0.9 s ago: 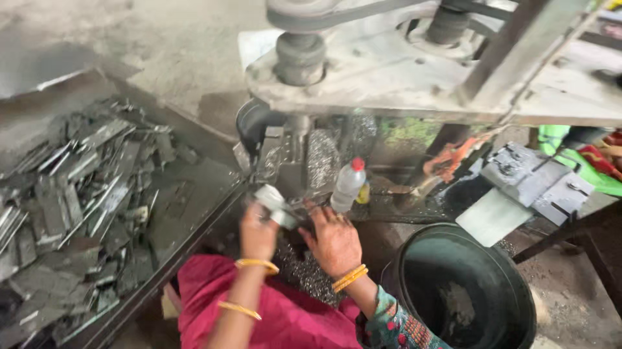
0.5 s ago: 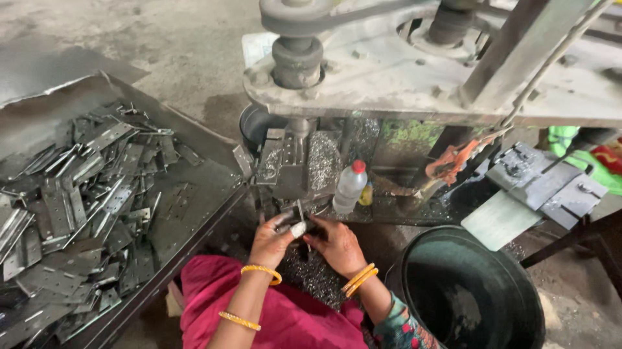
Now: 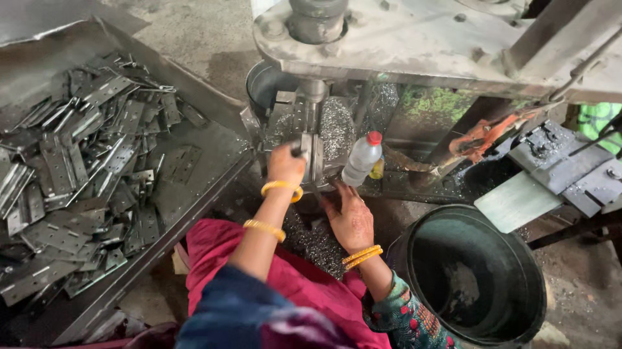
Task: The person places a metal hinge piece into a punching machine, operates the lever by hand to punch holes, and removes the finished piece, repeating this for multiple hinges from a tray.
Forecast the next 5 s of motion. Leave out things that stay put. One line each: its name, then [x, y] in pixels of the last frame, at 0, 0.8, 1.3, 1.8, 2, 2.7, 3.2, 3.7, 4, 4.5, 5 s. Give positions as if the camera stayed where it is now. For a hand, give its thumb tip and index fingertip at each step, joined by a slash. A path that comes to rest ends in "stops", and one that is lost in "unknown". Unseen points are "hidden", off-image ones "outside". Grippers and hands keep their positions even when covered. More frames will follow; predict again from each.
steel hinge piece: [308, 155] [299, 136] [299, 130] [297, 121] [300, 121] [308, 164] [304, 149] [295, 137] stops
metal machine lever handle: [322, 199] [327, 228] [328, 227] [324, 223] [324, 213] [325, 203] [325, 193] [323, 221] [323, 210] stops
left hand: [305, 155]/[301, 146] [298, 156]/[294, 146] [296, 154]/[292, 138] [297, 146]/[292, 135] [300, 141]/[295, 133] [301, 178]/[296, 162] [303, 149]/[296, 150] [298, 149]/[289, 138] [298, 155]/[289, 150] [296, 155]/[289, 147] [295, 153]/[289, 144]
right hand: [325, 201]/[336, 180] [328, 244]/[339, 230] [323, 242]/[339, 224] [319, 239]/[335, 224] [317, 229]/[336, 214] [321, 196]/[335, 180] [321, 196]/[331, 185] [322, 220]/[336, 205] [317, 226]/[337, 215] [319, 232]/[340, 214] [317, 225]/[338, 210]

